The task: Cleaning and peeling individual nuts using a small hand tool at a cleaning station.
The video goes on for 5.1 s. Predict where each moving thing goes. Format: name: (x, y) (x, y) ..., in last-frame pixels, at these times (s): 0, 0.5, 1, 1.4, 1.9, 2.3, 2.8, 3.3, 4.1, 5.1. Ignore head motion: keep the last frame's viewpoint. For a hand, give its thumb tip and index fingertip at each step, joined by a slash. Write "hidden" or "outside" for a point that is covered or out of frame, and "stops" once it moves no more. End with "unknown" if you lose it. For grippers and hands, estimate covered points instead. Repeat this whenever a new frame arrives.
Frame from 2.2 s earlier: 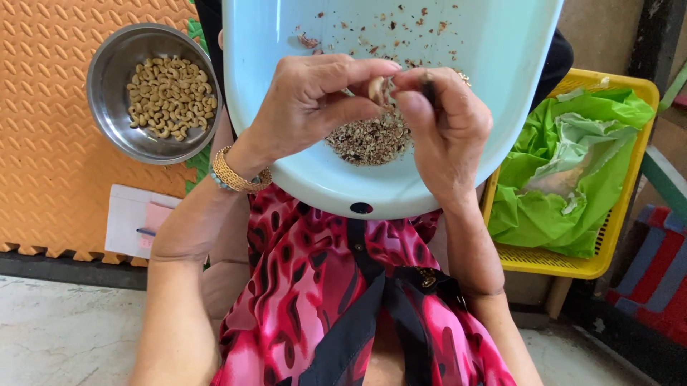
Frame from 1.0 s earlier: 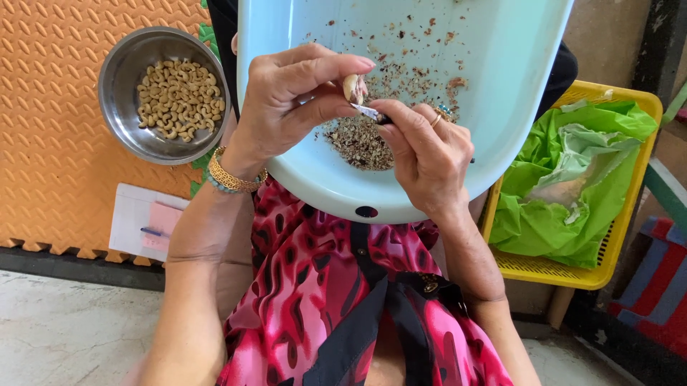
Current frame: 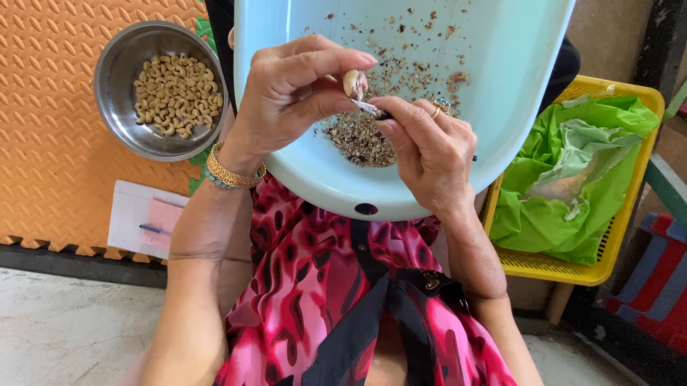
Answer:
cashew nut: (354, 84) (354, 91) (352, 94) (350, 95) (348, 101) (344, 92) (349, 97) (344, 106) (342, 100) (347, 92)
small black-handled knife: (383, 115) (382, 118) (379, 119) (380, 117) (377, 121) (398, 105) (383, 115) (377, 116) (380, 116) (387, 102)
left hand: (360, 103)/(367, 61) (354, 107)/(369, 72) (350, 109)/(365, 76) (352, 109)/(365, 76) (350, 115)/(362, 83) (343, 110)/(362, 76) (349, 115)/(365, 75) (344, 119)/(363, 90) (343, 116)/(359, 82) (345, 105)/(365, 79)
right hand: (385, 120)/(376, 103) (381, 124)/(375, 106) (379, 125)/(373, 105) (378, 122)/(375, 103) (378, 125)/(372, 105) (400, 115)/(392, 92) (382, 123)/(373, 103) (375, 122)/(374, 100) (379, 122)/(374, 103) (386, 108)/(390, 83)

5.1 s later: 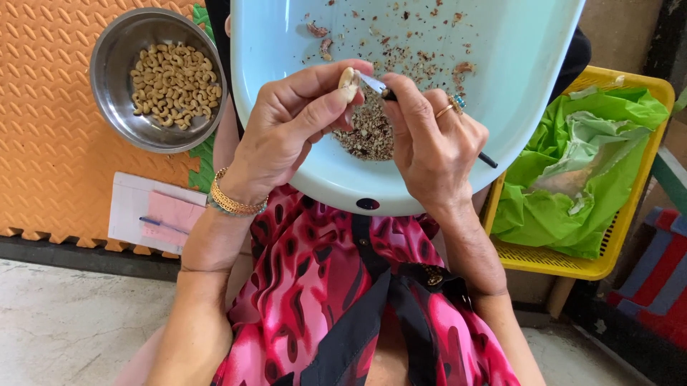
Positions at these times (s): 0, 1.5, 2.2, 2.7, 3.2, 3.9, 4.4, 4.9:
small black-handled knife: (390, 94) (382, 103) (378, 101) (382, 101) (379, 103) stops
left hand: (346, 97)/(367, 70) (344, 92)/(353, 64) (343, 97)/(345, 79) (338, 88)/(340, 63) (342, 90)/(341, 66) (343, 99)/(347, 76) (343, 100)/(343, 82) (338, 96)/(343, 72)
right hand: (389, 100)/(394, 74) (382, 108)/(384, 88) (380, 104)/(380, 87) (384, 108)/(382, 89) (382, 109)/(378, 90) stops

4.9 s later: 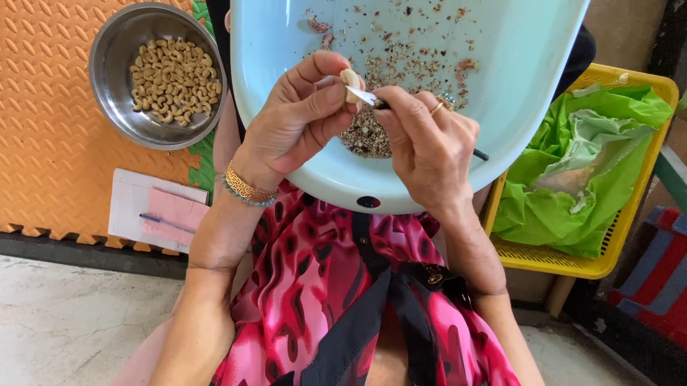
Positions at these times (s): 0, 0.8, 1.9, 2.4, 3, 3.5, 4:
cashew nut: (351, 85) (357, 76) (374, 93) (359, 91) (351, 76) stops
small black-handled knife: (381, 104) (382, 102) (405, 100) (396, 100) (382, 100) stops
left hand: (339, 93)/(344, 69) (349, 94)/(357, 57) (359, 105)/(362, 89) (360, 112)/(367, 80) (354, 99)/(355, 63) (354, 100)/(355, 64) (352, 100)/(350, 68)
right hand: (381, 111)/(382, 91) (382, 108)/(379, 89) (381, 98)/(391, 81) (385, 110)/(386, 83) (383, 104)/(380, 83) (383, 106)/(378, 84) (383, 100)/(385, 77)

